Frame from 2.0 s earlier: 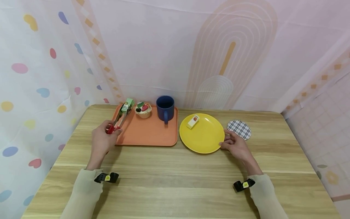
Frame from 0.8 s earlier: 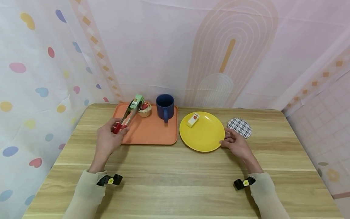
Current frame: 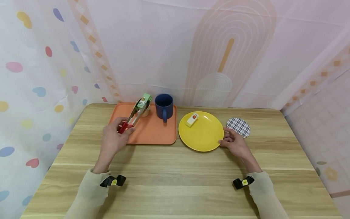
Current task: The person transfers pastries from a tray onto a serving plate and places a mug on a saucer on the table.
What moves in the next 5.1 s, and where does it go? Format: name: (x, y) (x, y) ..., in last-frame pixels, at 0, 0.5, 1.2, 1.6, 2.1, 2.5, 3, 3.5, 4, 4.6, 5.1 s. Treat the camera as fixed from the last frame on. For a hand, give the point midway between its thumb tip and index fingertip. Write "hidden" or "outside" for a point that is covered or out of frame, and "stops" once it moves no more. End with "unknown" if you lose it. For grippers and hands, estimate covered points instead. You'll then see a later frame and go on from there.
metal tongs with red handles: (130, 120) (135, 121) (142, 121) (148, 122) (157, 123) (163, 126) (168, 129) (175, 132) (180, 133) (183, 135) (185, 136)
green rectangular cake slice: (144, 101) (150, 101) (158, 102) (165, 103) (174, 107) (180, 109) (185, 112) (191, 116) (195, 119) (199, 122) (199, 124)
left hand: (125, 124) (129, 125) (136, 125) (143, 126) (151, 128) (156, 130) (162, 132) (167, 135) (171, 137) (175, 139) (176, 141)

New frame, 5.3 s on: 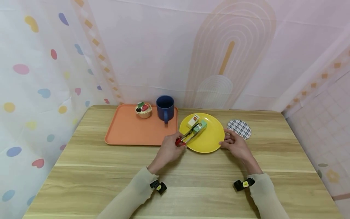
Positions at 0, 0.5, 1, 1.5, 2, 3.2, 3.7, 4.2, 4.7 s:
metal tongs with red handles: (186, 137) (187, 137) (188, 137) (188, 139) (188, 138) (176, 131) (171, 128) (165, 125) (160, 123)
left hand: (178, 142) (178, 142) (179, 142) (179, 142) (180, 141) (169, 135) (165, 132) (159, 130) (154, 125)

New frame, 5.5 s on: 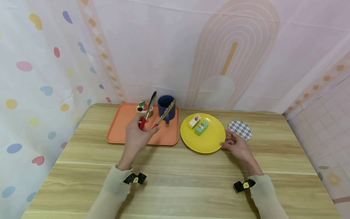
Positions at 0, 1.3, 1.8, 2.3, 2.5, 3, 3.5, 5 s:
metal tongs with red handles: (152, 119) (137, 118) (137, 118) (136, 120) stops
left hand: (147, 122) (132, 120) (130, 121) (129, 123) stops

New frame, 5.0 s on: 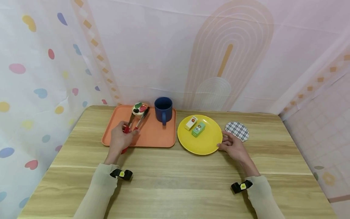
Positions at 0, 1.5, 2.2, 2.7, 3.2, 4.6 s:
metal tongs with red handles: (133, 124) (133, 123) (135, 120) (138, 121) (143, 120) (157, 123)
round fruit tart: (140, 110) (141, 107) (145, 104) (148, 104) (154, 103) (168, 106)
left hand: (127, 127) (127, 126) (129, 125) (133, 124) (137, 124) (150, 128)

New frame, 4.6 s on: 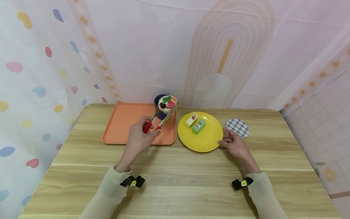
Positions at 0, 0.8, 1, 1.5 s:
metal tongs with red handles: (156, 121) (165, 124) (167, 126) (172, 128)
round fruit tart: (168, 104) (176, 109) (179, 110) (184, 112)
left hand: (150, 126) (158, 130) (160, 131) (165, 132)

